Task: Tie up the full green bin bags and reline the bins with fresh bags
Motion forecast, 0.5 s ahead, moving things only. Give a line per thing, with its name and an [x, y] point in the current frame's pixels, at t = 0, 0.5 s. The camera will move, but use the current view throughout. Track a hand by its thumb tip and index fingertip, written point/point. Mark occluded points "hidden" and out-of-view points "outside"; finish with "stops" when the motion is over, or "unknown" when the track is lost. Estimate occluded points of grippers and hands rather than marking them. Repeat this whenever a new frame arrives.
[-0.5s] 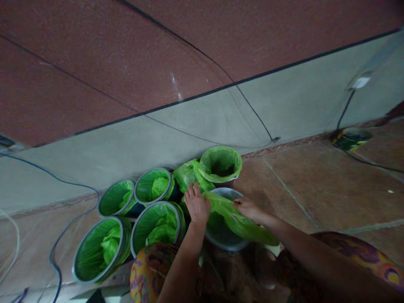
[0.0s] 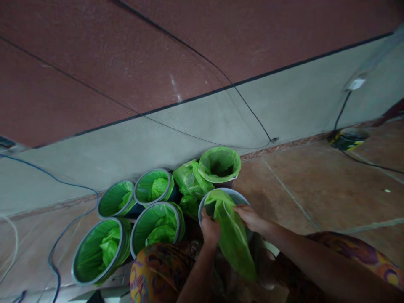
empty green bin bag: [232, 231] [225, 218]
left hand: [216, 217]/[204, 207] [198, 225]/[191, 210]

